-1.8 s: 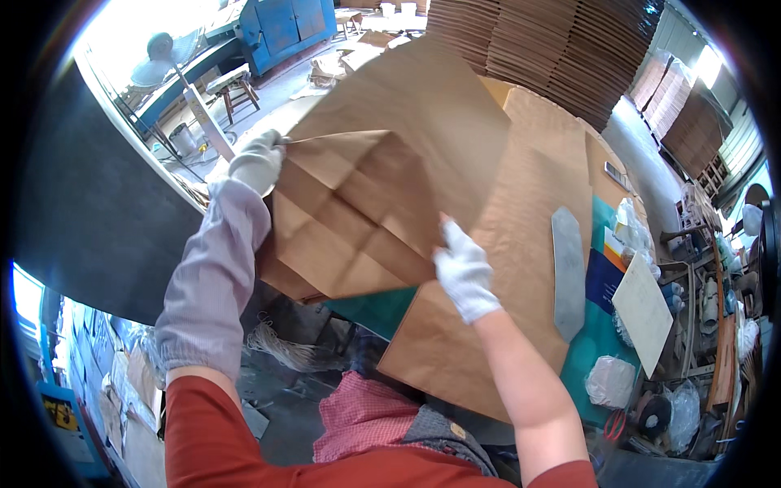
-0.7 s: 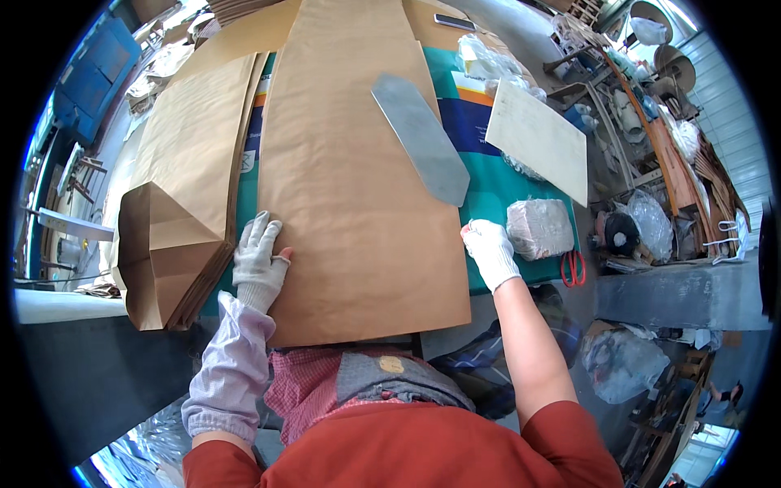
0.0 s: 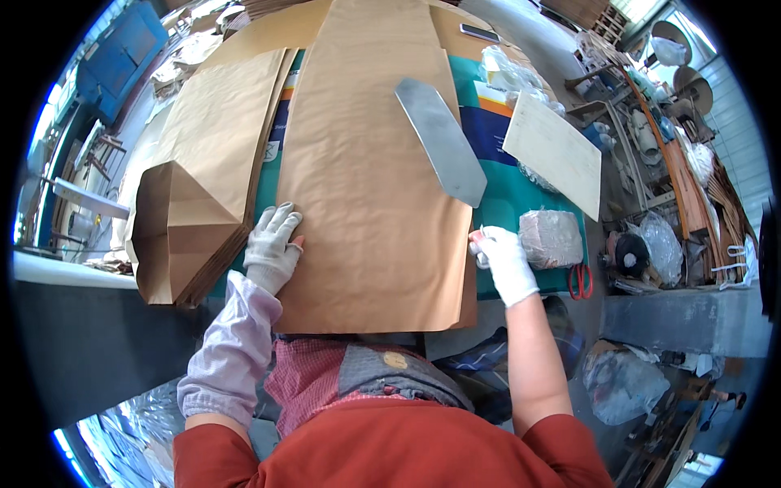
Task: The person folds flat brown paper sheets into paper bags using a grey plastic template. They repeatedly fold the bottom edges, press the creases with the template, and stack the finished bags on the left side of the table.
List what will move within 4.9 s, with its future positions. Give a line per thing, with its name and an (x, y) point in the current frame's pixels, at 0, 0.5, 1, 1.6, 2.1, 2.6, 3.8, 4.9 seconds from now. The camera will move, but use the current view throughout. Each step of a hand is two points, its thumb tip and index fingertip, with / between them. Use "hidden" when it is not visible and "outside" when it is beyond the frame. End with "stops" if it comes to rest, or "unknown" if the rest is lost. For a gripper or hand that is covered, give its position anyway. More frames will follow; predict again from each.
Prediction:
brown paper bag: (372, 152) (368, 133) (367, 130) (371, 131) (369, 140) (367, 124) (378, 162) (382, 158)
left hand: (296, 243)/(296, 216) (276, 243)/(277, 244) (290, 226)/(283, 236) (315, 230)/(311, 195) (324, 251)/(309, 195) (339, 236)/(337, 188) (365, 315)/(370, 297) (367, 217)/(382, 193)
right hand: (474, 241)/(468, 237) (465, 242)/(472, 241) (469, 238)/(483, 240) (393, 240)/(403, 200) (434, 242)/(446, 201) (421, 272)/(427, 224) (504, 247)/(464, 231) (427, 270)/(439, 229)

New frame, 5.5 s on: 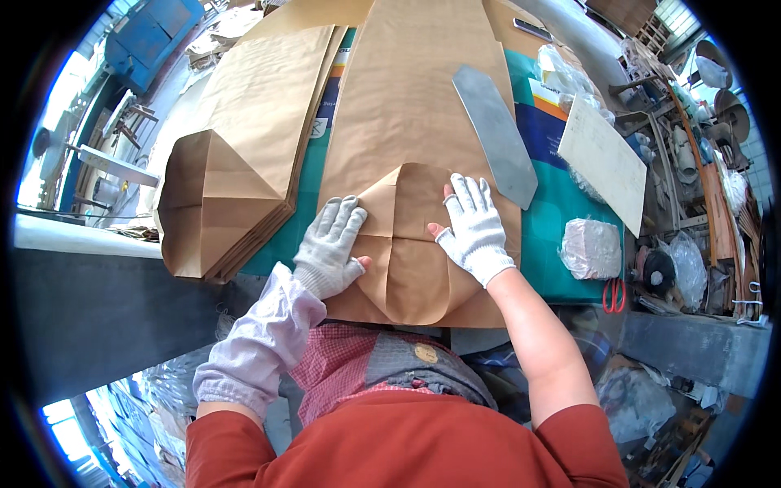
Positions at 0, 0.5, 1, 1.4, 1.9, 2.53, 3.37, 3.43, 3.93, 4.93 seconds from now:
grey plastic template: (495, 134) (493, 133) (416, 252) (403, 244) (400, 241) (430, 243) stops
brown paper bag: (415, 140) (422, 139) (426, 128) (426, 128) (426, 128) (426, 128) (429, 124) (427, 125) (426, 114) (430, 114)
left hand: (362, 261)/(358, 212) (384, 273)/(384, 213) (368, 270)/(334, 219) (366, 289)/(363, 248) (363, 286)/(362, 246) (344, 283)/(357, 251) (360, 264)/(364, 254) (365, 265)/(362, 252) (386, 223)/(363, 181) (337, 239)/(325, 220)
right hand: (432, 227)/(450, 189) (502, 157)/(524, 152) (483, 226)/(486, 224) (466, 219)/(472, 217) (458, 227)/(459, 218) unknown

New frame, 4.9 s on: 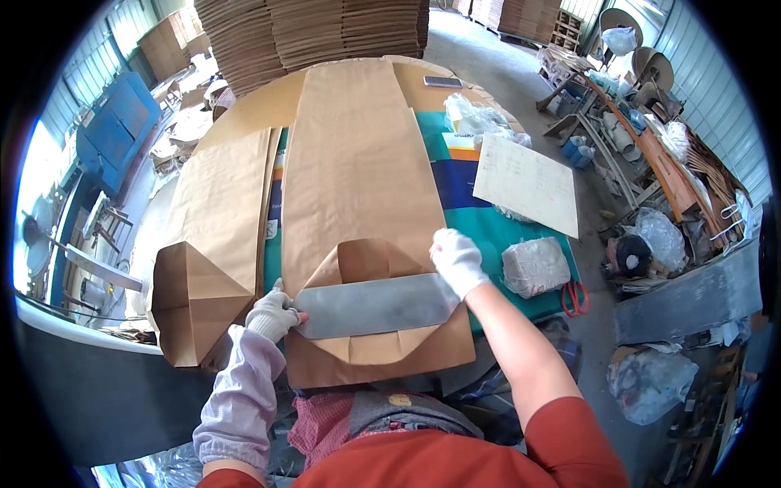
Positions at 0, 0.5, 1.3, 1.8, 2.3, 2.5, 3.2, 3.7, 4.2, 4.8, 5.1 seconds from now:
grey plastic template: (376, 305) (399, 221) (462, 204) stops
brown paper bag: (360, 195) (355, 200) (213, 210) (211, 241) (211, 227) (217, 224) stops
brown paper bag: hidden hidden (357, 210) (357, 210) (357, 210) (357, 210) (357, 210) (362, 222) (356, 202) (354, 195) (356, 193)
left hand: (305, 321)/(292, 307) (288, 321)/(285, 314) (132, 270)/(131, 267) (149, 303)/(143, 300) (232, 282)/(224, 265) (219, 286)/(212, 259) (278, 321)/(272, 292) (291, 328)/(297, 302) (291, 304)/(286, 314) (293, 299)/(290, 304) (303, 300)/(282, 272)
right hand: (427, 247)/(437, 244) (437, 234)/(443, 218) (252, 260)/(252, 248) (265, 345)/(256, 304) (274, 350)/(258, 316) (352, 349)/(347, 312) (462, 277)/(465, 277) (463, 287)/(458, 269) (448, 279)/(461, 282) (442, 277)/(436, 251) (395, 296)/(400, 257)

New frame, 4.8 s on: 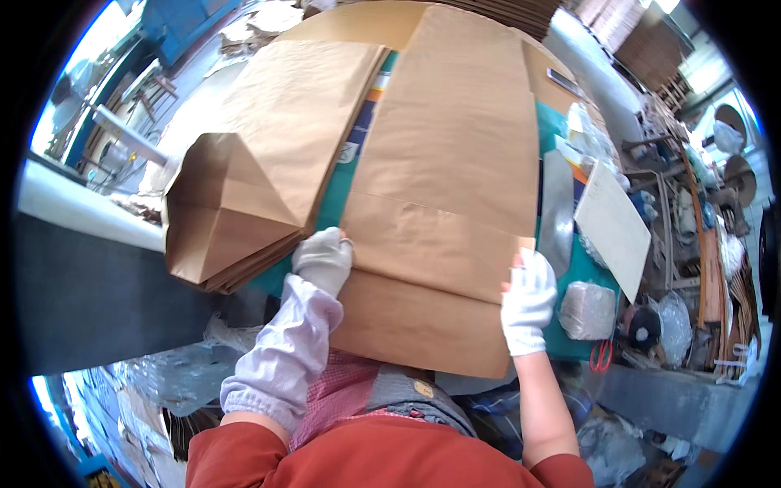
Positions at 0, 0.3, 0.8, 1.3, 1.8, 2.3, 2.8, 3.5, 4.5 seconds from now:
brown paper bag: (451, 152) (453, 151) (455, 157) (463, 152) (459, 150) (458, 154) (463, 153) (450, 179) (455, 184)
left hand: (343, 237)/(336, 240) (354, 242)/(342, 201) (366, 273)/(365, 217) (416, 269)/(429, 221) (404, 284)/(429, 234) (397, 292)/(428, 243) (396, 227)/(393, 221) (452, 334)/(470, 317) (424, 297)/(461, 250)
right hand: (508, 282)/(519, 255) (457, 280)/(479, 243) (485, 285)/(506, 252) (483, 319)/(505, 284) (454, 296)/(467, 257) (475, 304)/(497, 281) (444, 322)/(452, 314) (551, 297)/(511, 277) (470, 317)/(492, 284)

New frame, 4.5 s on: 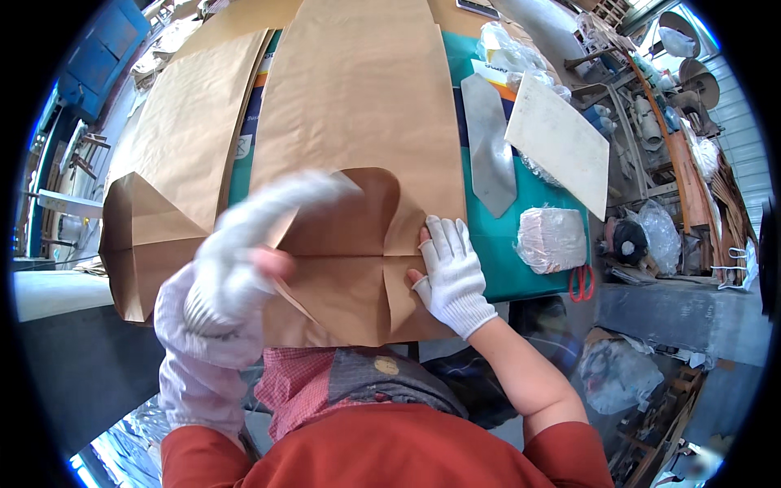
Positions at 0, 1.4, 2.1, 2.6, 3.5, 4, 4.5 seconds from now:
grey plastic template: (489, 144) (479, 132) (366, 263) (346, 255) (356, 247) (358, 253) (350, 251)
brown paper bag: (356, 140) (359, 117) stops
left hand: (291, 282)/(337, 213) (314, 293)/(302, 234) (314, 271)/(290, 233) (308, 307)/(301, 271) (284, 305)/(289, 269) (289, 313)/(297, 277) (300, 286)/(299, 274)
right hand: (414, 276)/(426, 235) (472, 165)/(509, 157) (436, 241)/(439, 237) (417, 221)/(423, 217) (348, 281)/(351, 231) (352, 288)/(352, 235) (410, 285)/(408, 272)

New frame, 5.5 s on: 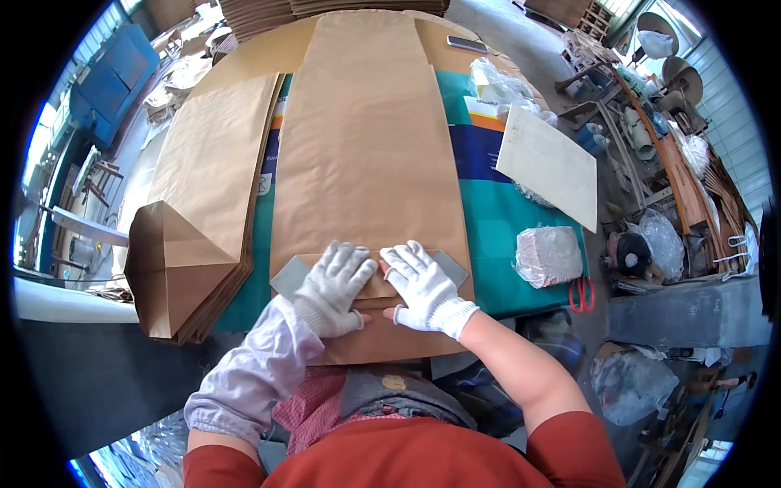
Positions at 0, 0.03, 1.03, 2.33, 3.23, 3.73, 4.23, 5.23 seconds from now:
grey plastic template: (369, 276) (369, 276) (369, 276) (406, 172) (425, 169) stops
brown paper bag: (366, 152) (368, 152) (341, 164) (207, 172) stops
brown paper bag: hidden hidden hidden (367, 185) (367, 185) (367, 185) (352, 159) (351, 155)
left hand: (360, 315)/(375, 262) (363, 312)/(375, 260) (242, 237)/(247, 230) (188, 286)/(178, 257) (295, 276)/(291, 248) (285, 285)/(289, 261) (272, 292)/(281, 275) (286, 252)/(277, 259)
right hand: (388, 312)/(386, 260) (389, 309)/(386, 259) (433, 258)/(436, 249) (384, 173)/(396, 174) (470, 263)/(472, 259) (471, 266)/(474, 265) (463, 273)/(466, 269) (415, 266)/(420, 231)

